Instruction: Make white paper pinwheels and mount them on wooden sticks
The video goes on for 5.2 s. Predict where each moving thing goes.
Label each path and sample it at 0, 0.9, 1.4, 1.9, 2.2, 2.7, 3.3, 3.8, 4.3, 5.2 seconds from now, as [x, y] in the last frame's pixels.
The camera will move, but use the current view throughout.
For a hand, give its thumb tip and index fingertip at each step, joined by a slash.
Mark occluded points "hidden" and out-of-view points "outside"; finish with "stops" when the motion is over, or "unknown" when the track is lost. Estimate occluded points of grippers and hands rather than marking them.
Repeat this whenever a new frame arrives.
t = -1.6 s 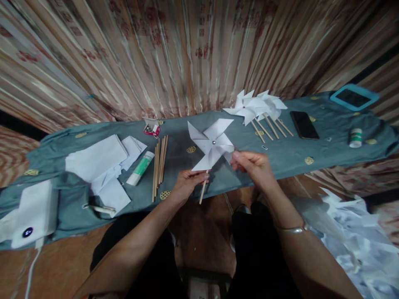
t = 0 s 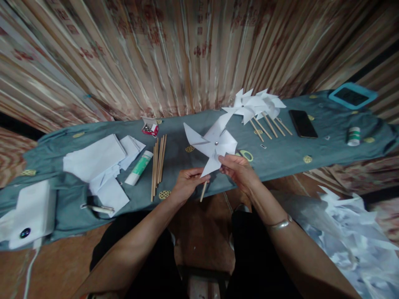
white paper pinwheel on a wooden stick: [215, 145] [213, 144] [221, 147] [218, 145] [217, 144] [216, 143] [216, 144] [224, 148] [223, 148] [218, 144]
right hand: [218, 158]/[221, 165] [247, 147]/[245, 149] [238, 149]/[237, 152] [234, 151]/[233, 155] [229, 154]/[230, 156] [226, 156]/[226, 160] [219, 159]/[219, 167] [249, 144]/[247, 144] [241, 149]/[241, 151] [231, 154]/[231, 157]

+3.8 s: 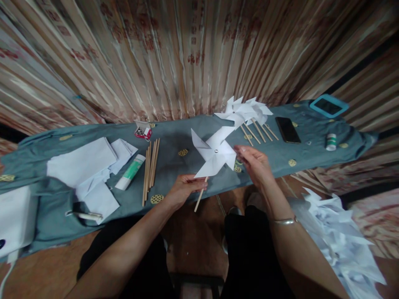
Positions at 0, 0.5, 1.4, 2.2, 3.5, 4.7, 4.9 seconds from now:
white paper pinwheel on a wooden stick: [216, 153] [215, 153] [210, 149] [210, 148] [205, 144] [190, 124] [186, 124]
left hand: [210, 185]/[208, 179] [209, 184]/[208, 178] [208, 181]/[204, 174] [208, 180]/[206, 176] [206, 175]/[205, 170] [196, 166]/[195, 161] [196, 168]/[194, 163]
right hand: [239, 149]/[237, 149] [231, 154]/[231, 156] [222, 159]/[222, 161] [215, 162]/[215, 166] [203, 169]/[208, 176] [191, 179]/[195, 182] [189, 179]/[193, 183]

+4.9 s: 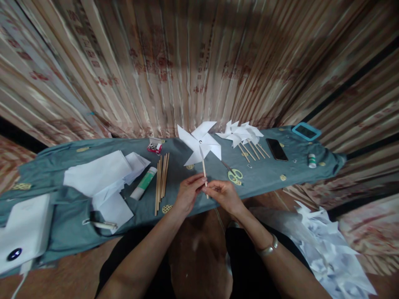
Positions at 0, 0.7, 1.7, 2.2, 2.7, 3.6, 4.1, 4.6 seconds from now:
white paper pinwheel on a wooden stick: hidden [225, 160] [219, 158] [218, 157] hidden [230, 118] [225, 131] hidden
left hand: [209, 179]/[205, 175] [219, 195]/[215, 191] [218, 192]/[213, 188] [217, 192]/[213, 188] [214, 187]/[210, 184] [215, 187]/[213, 184] [212, 187]/[210, 184] [212, 186]/[210, 184]
right hand: [201, 189]/[204, 193] [237, 158]/[235, 161] [227, 163]/[228, 168] [222, 165]/[224, 171] [207, 179]/[211, 178] [237, 138]/[238, 138] [235, 145]/[237, 144] unknown

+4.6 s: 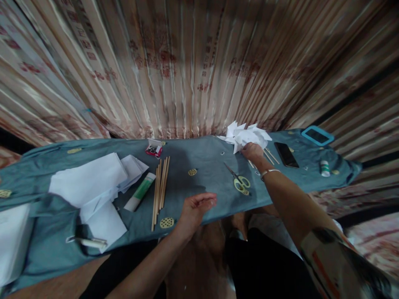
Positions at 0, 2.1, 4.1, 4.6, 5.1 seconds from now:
square white paper sheet: hidden hidden hidden [131, 151] [213, 192]
left hand: [219, 201]/[216, 197] [191, 163]/[202, 170] unknown

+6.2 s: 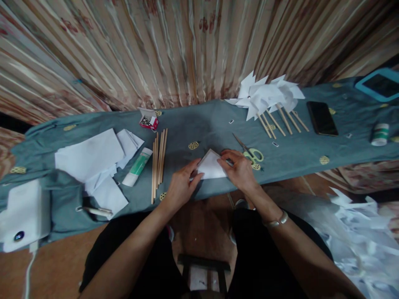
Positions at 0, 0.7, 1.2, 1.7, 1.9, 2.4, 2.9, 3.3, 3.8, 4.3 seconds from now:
left hand: [202, 173]/[202, 160] [215, 194]/[217, 174] [215, 196]/[216, 176] [216, 198]/[214, 176] [214, 198]/[214, 176] [192, 203]/[193, 181] [193, 203]/[193, 182] [194, 203]/[194, 182] [201, 185]/[202, 161] [216, 185]/[225, 177]
right hand: [219, 160]/[219, 162] [219, 157]/[219, 159] [219, 156]/[219, 159] [220, 174]/[222, 157] [233, 173]/[237, 156] [246, 171]/[250, 156] [227, 170]/[229, 164] [224, 174]/[230, 162] [227, 174]/[231, 172] [224, 185]/[223, 186]

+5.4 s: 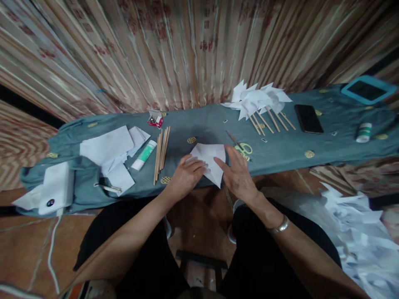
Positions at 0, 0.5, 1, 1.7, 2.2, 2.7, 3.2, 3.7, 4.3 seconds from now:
square white paper sheet: [209, 160] [203, 165] [202, 163] stops
left hand: [204, 172]/[206, 171] [195, 173]/[195, 174] [191, 168]/[191, 157] [205, 189]/[209, 172] [205, 189]/[209, 171] [205, 189]/[208, 171] [191, 189]/[195, 172] [180, 192]/[183, 173] [182, 190]/[183, 172]
right hand: [226, 170]/[214, 162] [219, 167]/[216, 169] [216, 162]/[218, 165] [214, 159]/[216, 165] [213, 158]/[216, 165] [209, 165]/[212, 157] [222, 166]/[220, 159] [231, 167]/[222, 159] [216, 163]/[216, 161]

